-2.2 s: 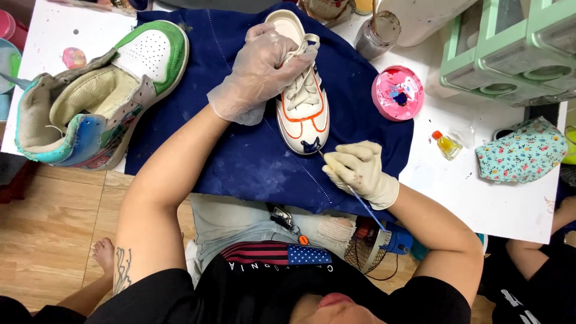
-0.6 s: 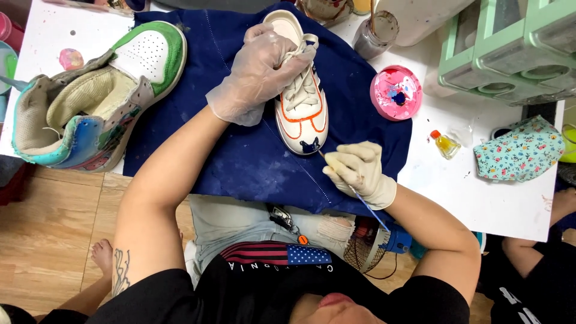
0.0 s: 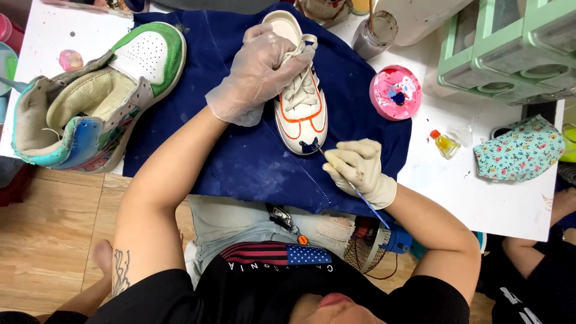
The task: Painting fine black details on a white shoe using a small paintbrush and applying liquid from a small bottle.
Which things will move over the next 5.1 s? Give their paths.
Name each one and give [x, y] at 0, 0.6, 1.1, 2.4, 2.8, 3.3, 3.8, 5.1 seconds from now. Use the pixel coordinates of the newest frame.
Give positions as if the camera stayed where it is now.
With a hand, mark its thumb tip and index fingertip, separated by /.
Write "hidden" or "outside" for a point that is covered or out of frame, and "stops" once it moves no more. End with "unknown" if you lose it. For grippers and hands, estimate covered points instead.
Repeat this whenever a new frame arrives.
white sneaker with orange trim: [299, 95] [299, 95] [300, 90] stops
thin blue paintbrush: [354, 187] [351, 189] [368, 181] [373, 166] [370, 168] [370, 167] [448, 113] [421, 159]
left hand: [309, 49]/[279, 77] [309, 49]/[280, 79] [273, 35]/[303, 31] [292, 14]/outside [300, 17]/outside [298, 23]/outside [289, 42]/[286, 20] [275, 33]/[272, 5]
right hand: [324, 164]/[327, 158] [322, 163]/[324, 157] [340, 159]/[337, 149] [357, 135]/[356, 128] [354, 139]/[350, 129] [357, 137]/[353, 127] [422, 93]/[415, 99] [404, 124]/[390, 121]

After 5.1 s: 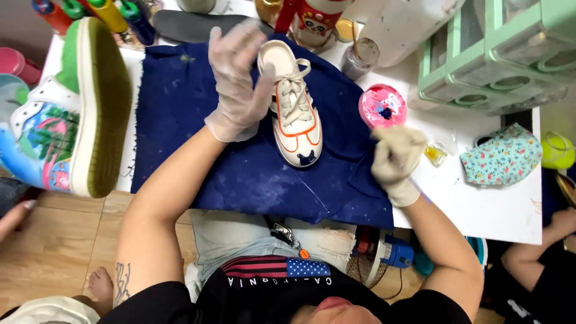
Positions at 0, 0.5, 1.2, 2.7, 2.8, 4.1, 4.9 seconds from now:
thin blue paintbrush: [403, 169] [348, 198] [350, 189] [343, 193] [344, 193] [349, 196] [357, 187]
left hand: [268, 64]/[264, 42] [280, 77]/[281, 68] [273, 73]/[272, 62] [269, 66]/[269, 61] [269, 66]/[269, 61] [270, 67]/[271, 63] [272, 68]/[269, 77]
right hand: [385, 138]/[374, 136] [330, 186]/[320, 179] [327, 180]/[317, 172] [327, 182]/[317, 174] [326, 180]/[317, 173] [324, 181]/[316, 175] [336, 177]/[328, 168]

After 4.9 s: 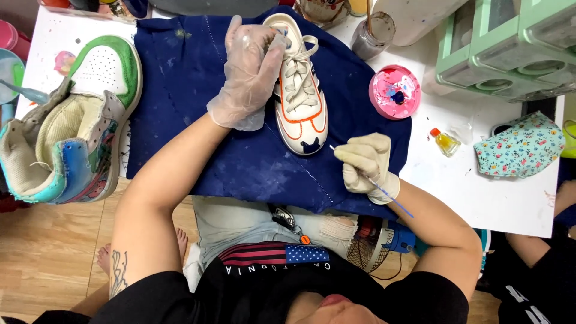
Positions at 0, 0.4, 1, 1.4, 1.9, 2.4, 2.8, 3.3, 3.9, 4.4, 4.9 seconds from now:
white sneaker with orange trim: [299, 92] [301, 92] [300, 92] [302, 92] [299, 92] [297, 94] [294, 94] [235, 114] [232, 103] stops
thin blue paintbrush: [372, 182] [358, 188] [445, 137] [410, 121] [413, 114] [321, 144] stops
round pink paint dish: [395, 92] [395, 92] [395, 92] [395, 92] [395, 92] [395, 92] [391, 91] [348, 105] [311, 116] stops
dark blue paint bottle: [137, 7] [137, 7] [137, 7] [137, 7] [137, 7] [137, 7] [137, 7] [137, 7] [137, 7] [224, 51] [326, 101]
green nozzle cap: hidden hidden outside outside outside outside outside outside outside [186, 19] [309, 102]
left hand: [279, 42]/[276, 53] [286, 46]/[278, 71] [280, 44]/[280, 34] [277, 43]/[278, 30] [277, 40]/[277, 28] [276, 33]/[277, 18] [297, 52]/[305, 51] [236, 70]/[233, 75] outside outside [329, 125]/[326, 100]
right hand: [346, 165]/[337, 155] [334, 163]/[326, 158] [428, 103]/[425, 93] [399, 99]/[390, 94] [406, 96]/[394, 91] [430, 118]/[417, 105] [405, 106]/[406, 107] [368, 123]/[364, 125] [365, 118]/[353, 101] [278, 93]/[269, 66] [327, 119]/[323, 70]

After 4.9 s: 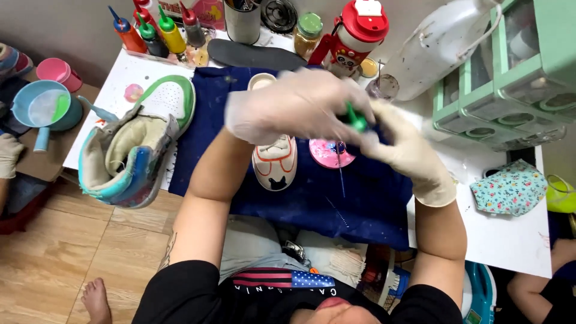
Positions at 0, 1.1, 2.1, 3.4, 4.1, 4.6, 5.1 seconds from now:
dark blue paint bottle: [353, 133] [367, 144] [360, 159] [364, 135] [361, 134] [365, 129] [359, 131]
green nozzle cap: [356, 121] [393, 131] [394, 142] [386, 126] [395, 113] [395, 103] [388, 103]
left hand: [370, 140]/[363, 126] [384, 116]/[363, 125] [396, 164]/[356, 147] [401, 142]/[408, 132] [401, 129]/[409, 116] [401, 108]/[382, 108] [396, 112]/[385, 110]
right hand: [360, 143]/[354, 108] [350, 149]/[356, 130] [340, 175]/[344, 157] [339, 150]/[343, 127] [335, 144]/[342, 127] [335, 132]/[345, 106] [329, 131]/[339, 104]

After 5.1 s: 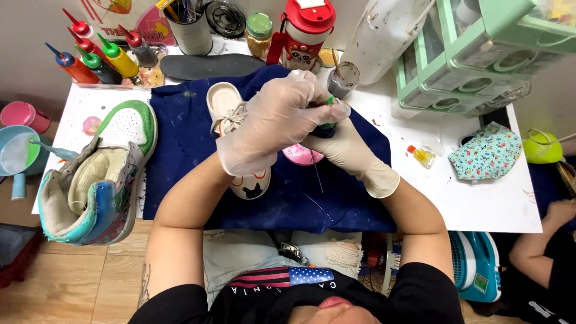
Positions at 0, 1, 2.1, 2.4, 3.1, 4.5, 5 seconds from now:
dark blue paint bottle: [324, 127] [342, 134] [329, 131] stops
green nozzle cap: [328, 103] [295, 73] [289, 71] stops
left hand: [341, 109]/[331, 107] [309, 57]/[306, 61] [302, 49]/[301, 52] [301, 47]/[299, 51] [300, 48]/[299, 53] [300, 47]/[302, 50] [301, 48]/[302, 48]
right hand: [287, 135]/[294, 106] [332, 138]/[340, 121] [340, 128]/[327, 112] stops

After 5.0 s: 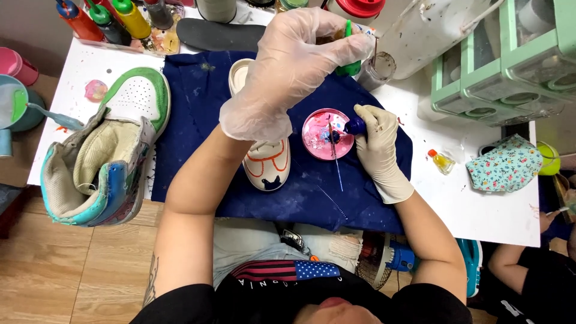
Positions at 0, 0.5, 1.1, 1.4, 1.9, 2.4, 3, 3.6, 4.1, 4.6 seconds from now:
dark blue paint bottle: [356, 126] [356, 126] [356, 126] [356, 127] [357, 125] [364, 123] [375, 112] [359, 106] [362, 108] [372, 147]
green nozzle cap: [348, 63] [348, 62] [349, 63] [348, 63] [347, 63] [348, 61] [373, 92] [365, 85] [377, 96] [386, 121]
left hand: [371, 40]/[367, 39] [370, 37]/[366, 41] [370, 38]/[366, 42] [368, 39]/[366, 41] [367, 39]/[365, 40] [369, 39]/[364, 41] [392, 78]/[374, 85] [382, 77]/[355, 82] [387, 99]/[389, 86] [386, 143]/[402, 112]
right hand: [366, 125]/[359, 107] [369, 127]/[359, 107] [370, 128]/[358, 106] [369, 127]/[359, 106] [361, 129]/[361, 106] [351, 131]/[356, 106] [361, 126]/[362, 97] [341, 105]/[364, 81] [338, 113]/[349, 84] [364, 147]/[340, 126]

